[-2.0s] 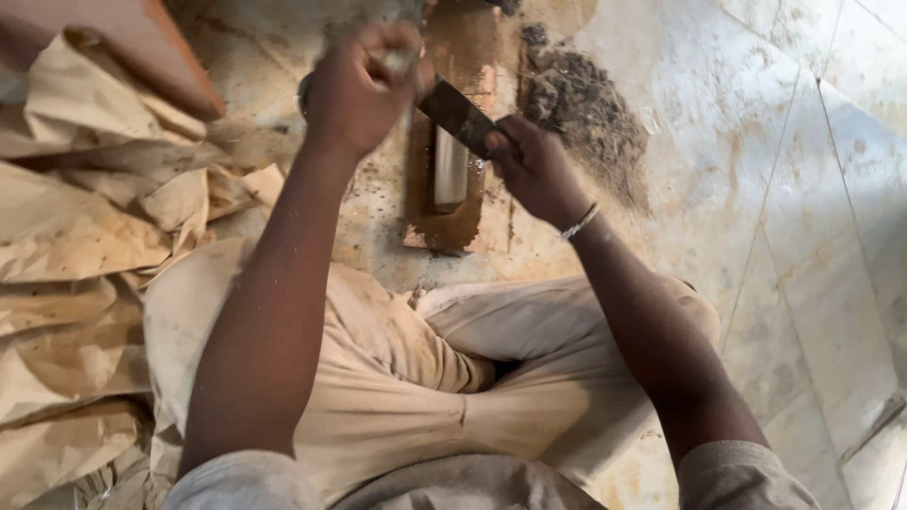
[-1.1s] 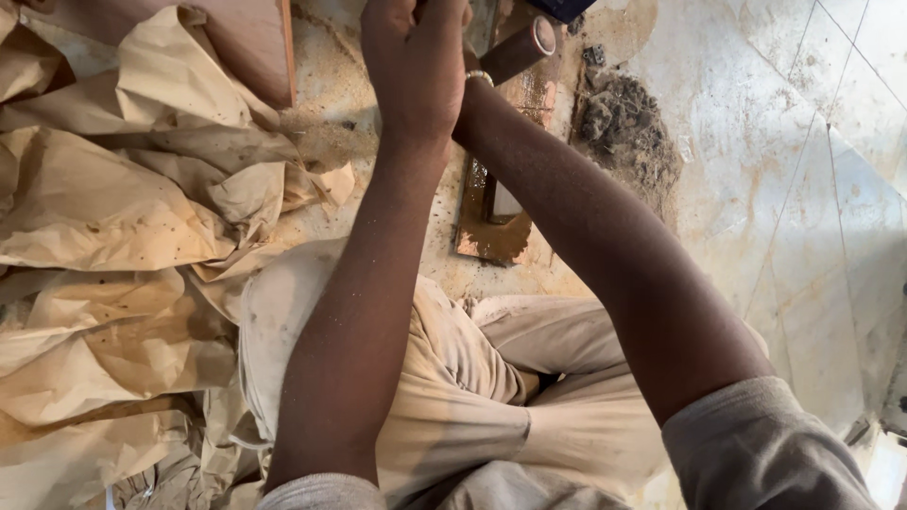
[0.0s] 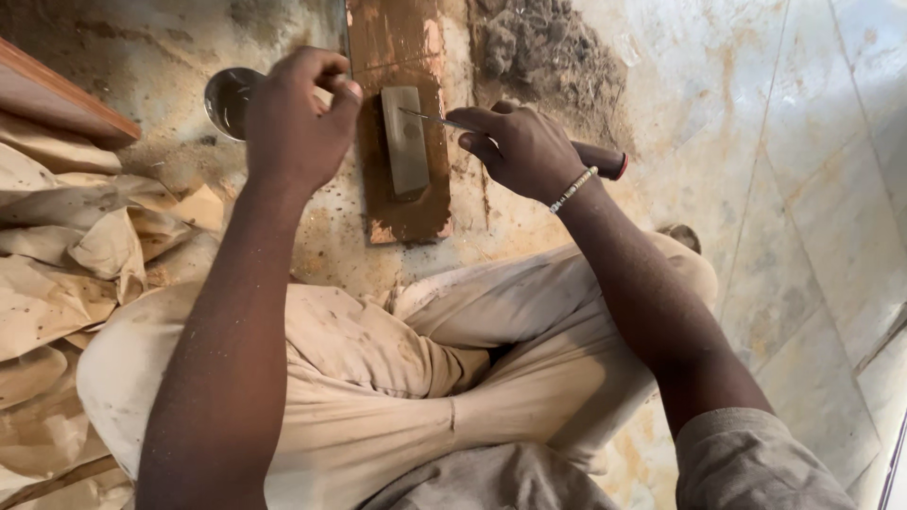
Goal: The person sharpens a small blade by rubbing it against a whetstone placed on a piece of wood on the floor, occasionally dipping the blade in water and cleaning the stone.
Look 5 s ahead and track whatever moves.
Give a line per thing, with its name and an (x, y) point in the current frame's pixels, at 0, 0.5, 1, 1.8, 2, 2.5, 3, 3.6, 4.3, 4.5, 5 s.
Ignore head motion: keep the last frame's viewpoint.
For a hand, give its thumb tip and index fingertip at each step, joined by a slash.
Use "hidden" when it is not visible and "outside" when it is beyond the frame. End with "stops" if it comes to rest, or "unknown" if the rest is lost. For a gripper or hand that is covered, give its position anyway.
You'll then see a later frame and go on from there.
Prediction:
chisel with dark wooden handle: (517, 139) (507, 134) (508, 121) (502, 115) (496, 79) (514, 81) (520, 82) (520, 138) (517, 159) (495, 125) (490, 141)
left hand: (349, 85)/(340, 69) (404, 178)/(401, 148) (442, 198)/(414, 131) (436, 202)/(404, 131) (439, 164)/(399, 90) (452, 182)/(419, 96) (447, 179)/(420, 82) (439, 239)/(413, 152) (433, 244)/(421, 175) (424, 206)/(412, 131) (432, 247)/(409, 156)
right hand: (465, 141)/(450, 116) (474, 140)/(440, 117) (449, 140)/(422, 125) (444, 130)/(409, 114) (425, 102)/(405, 76) (440, 99)/(419, 79) (446, 103)/(428, 73) (458, 152)/(429, 137) (468, 185)/(467, 186) (443, 133)/(441, 104) (458, 168)/(421, 161)

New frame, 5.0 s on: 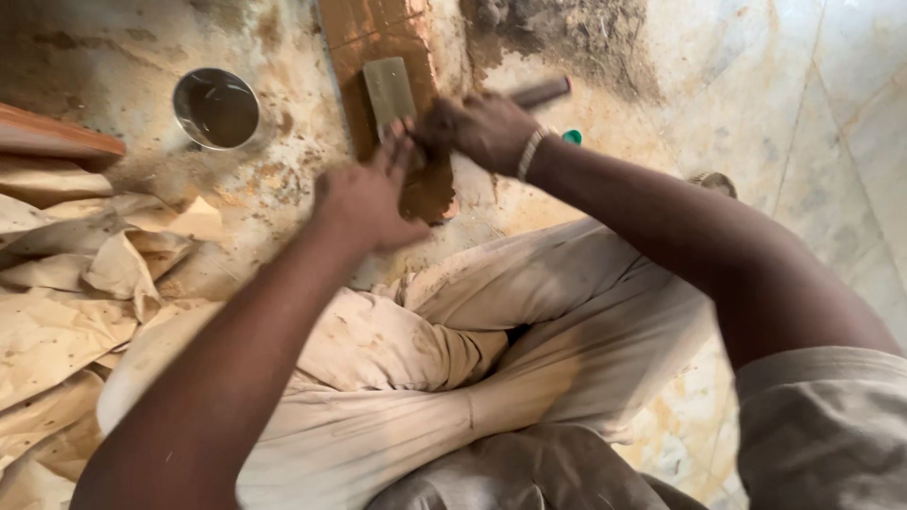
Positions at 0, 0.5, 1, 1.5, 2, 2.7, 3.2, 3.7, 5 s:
chisel with dark wooden handle: (485, 116) (484, 132) (466, 28) (475, 56) (481, 87) (469, 80) (480, 140) (471, 100) (490, 57)
left hand: (427, 238)/(397, 141) (433, 236)/(396, 140) (432, 151)/(372, 69) (439, 159)/(394, 68) (426, 201)/(396, 102) (409, 200)/(385, 103) (410, 241)/(396, 149) (426, 201)/(384, 119) (449, 157)/(396, 76)
right hand: (453, 148)/(412, 143) (445, 137)/(398, 133) (409, 42)/(390, 37) (436, 69)/(415, 71) (432, 109)/(409, 108) (418, 95)/(389, 91) (441, 150)/(405, 155) (430, 122)/(400, 112) (423, 97)/(390, 70)

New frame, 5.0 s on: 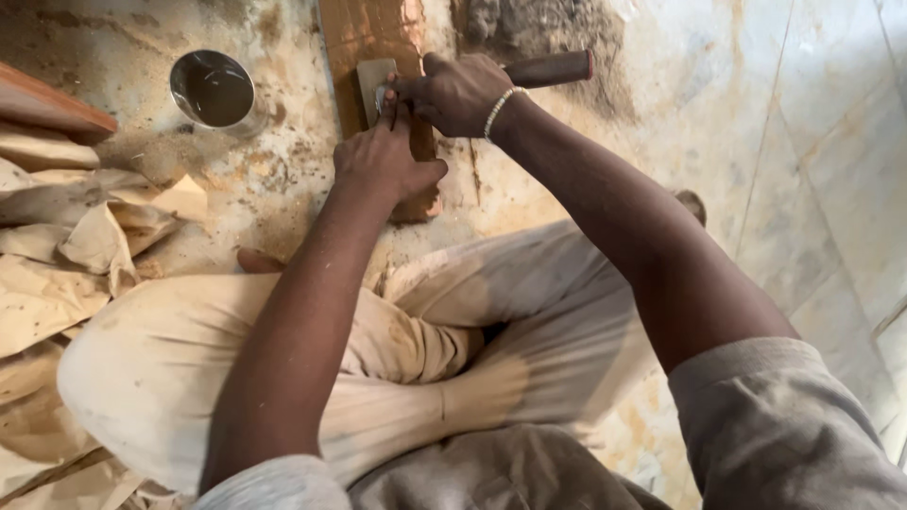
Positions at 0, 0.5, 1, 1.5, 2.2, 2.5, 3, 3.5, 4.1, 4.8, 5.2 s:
chisel with dark wooden handle: (486, 81) (496, 96) (501, 139) (494, 56) (486, 171) (511, 170) (515, 118) (516, 69) (517, 116) (505, 106) (502, 129)
left hand: (443, 173)/(394, 93) (441, 194)/(402, 112) (446, 237)/(408, 145) (441, 157)/(383, 66) (429, 235)/(394, 155) (445, 265)/(422, 170) (445, 216)/(408, 117) (441, 178)/(405, 85) (425, 217)/(411, 134) (420, 211)/(393, 119) (424, 234)/(394, 145)
right hand: (420, 114)/(389, 87) (415, 114)/(396, 98) (430, 169)/(406, 139) (404, 69)/(397, 58) (419, 174)/(407, 155) (441, 197)/(420, 179) (442, 139)/(418, 108) (430, 96)/(417, 78) (437, 138)/(418, 123) (419, 116)/(405, 109) (423, 156)/(393, 135)

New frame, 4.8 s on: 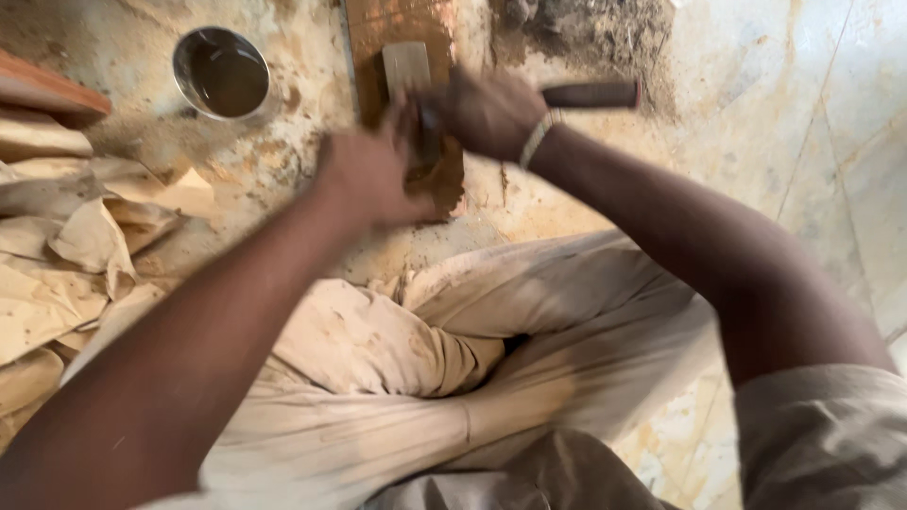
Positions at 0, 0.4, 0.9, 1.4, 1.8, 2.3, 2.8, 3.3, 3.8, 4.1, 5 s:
chisel with dark wooden handle: (524, 102) (520, 130) (535, 142) (547, 146) (548, 86) (540, 73) (544, 43) (552, 29) (567, 174) (478, 240) (437, 195)
left hand: (428, 215)/(401, 112) (432, 241)/(402, 142) (443, 254)/(417, 149) (439, 243)/(426, 140) (437, 183)/(422, 78) (430, 187)/(410, 82) (429, 148)/(411, 28) (433, 150)/(417, 35) (453, 229)/(434, 169) (492, 242)/(483, 199) (491, 170)/(481, 181)
right hand: (430, 110)/(414, 100) (433, 154)/(401, 130) (446, 163)/(416, 136) (449, 149)/(425, 120) (452, 88)/(430, 65) (442, 80)/(421, 57) (427, 55)/(423, 19) (439, 43)/(424, 8) (506, 190)/(486, 175) (487, 202)/(475, 212) outside

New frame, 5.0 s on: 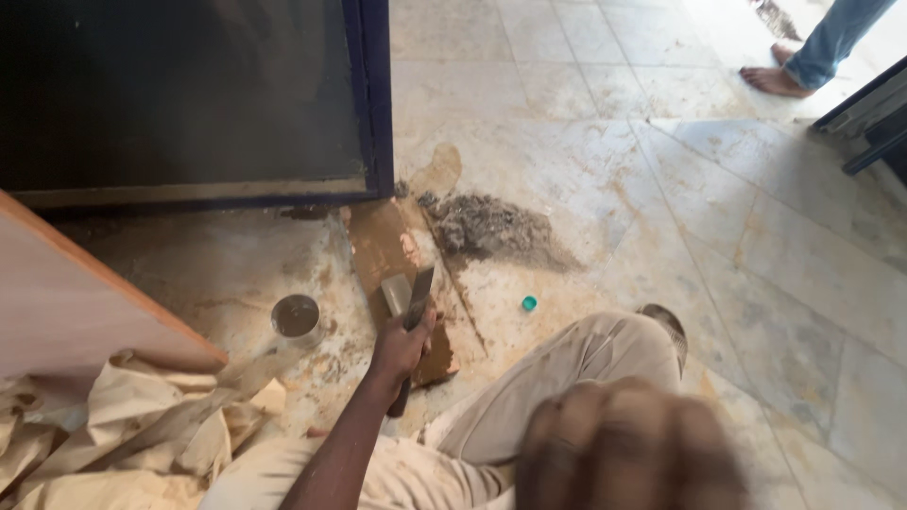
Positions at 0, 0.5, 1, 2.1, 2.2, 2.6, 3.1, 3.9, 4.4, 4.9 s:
chisel with dark wooden handle: (411, 337) (413, 374) (404, 374) (411, 321) (415, 321) (421, 319) stops
left hand: (432, 308)/(437, 323) (440, 350)/(444, 359) (428, 354)/(430, 364) (382, 300)/(382, 288) (389, 296)/(392, 298) (368, 287)/(381, 305) (358, 293)/(368, 293) (386, 302)/(379, 294) (371, 297)/(375, 294) (372, 292)/(375, 291)
right hand: (477, 435)/(457, 423) (455, 343)/(435, 308) (460, 347)/(450, 291) (412, 342)/(409, 305) (407, 344)/(405, 304) (409, 338)/(413, 301) (413, 328)/(416, 297) (409, 335)/(413, 302) stops

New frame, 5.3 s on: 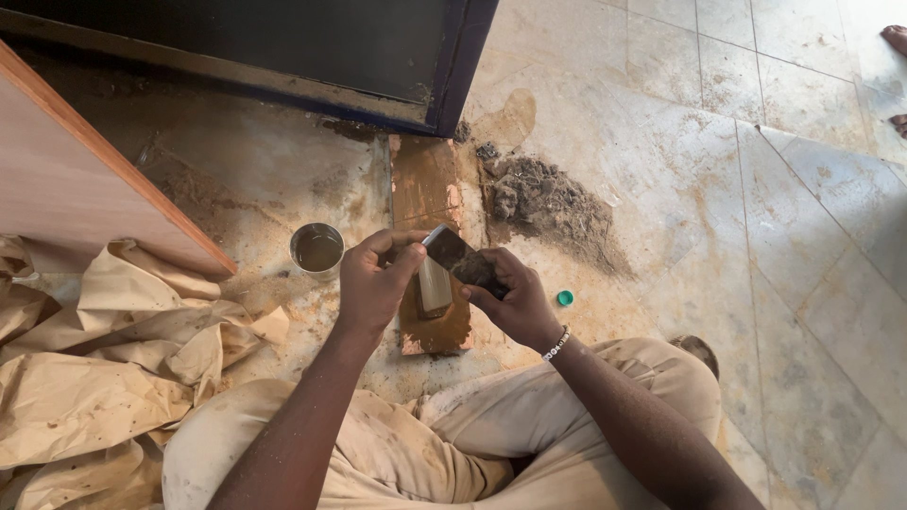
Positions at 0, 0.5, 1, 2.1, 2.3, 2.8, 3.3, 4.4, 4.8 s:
chisel with dark wooden handle: (483, 275) (479, 274) (476, 278) (376, 193) (365, 196) (387, 203) (517, 246) (518, 242) (525, 259)
left hand: (421, 248)/(427, 238) (438, 269)/(436, 221) (445, 274)/(442, 230) (260, 162)/(236, 132) (241, 164)/(224, 140) (248, 169)/(239, 149) (311, 179)/(324, 177) (450, 308)/(439, 260) (475, 326)/(446, 267)
right hand: (463, 292)/(474, 262) (459, 295)/(469, 263) (458, 298)/(468, 264) (346, 215)/(358, 218) (330, 211)/(334, 206) (349, 228)/(351, 218) (471, 255)/(480, 247) (474, 264)/(457, 247) (473, 279)/(452, 261)

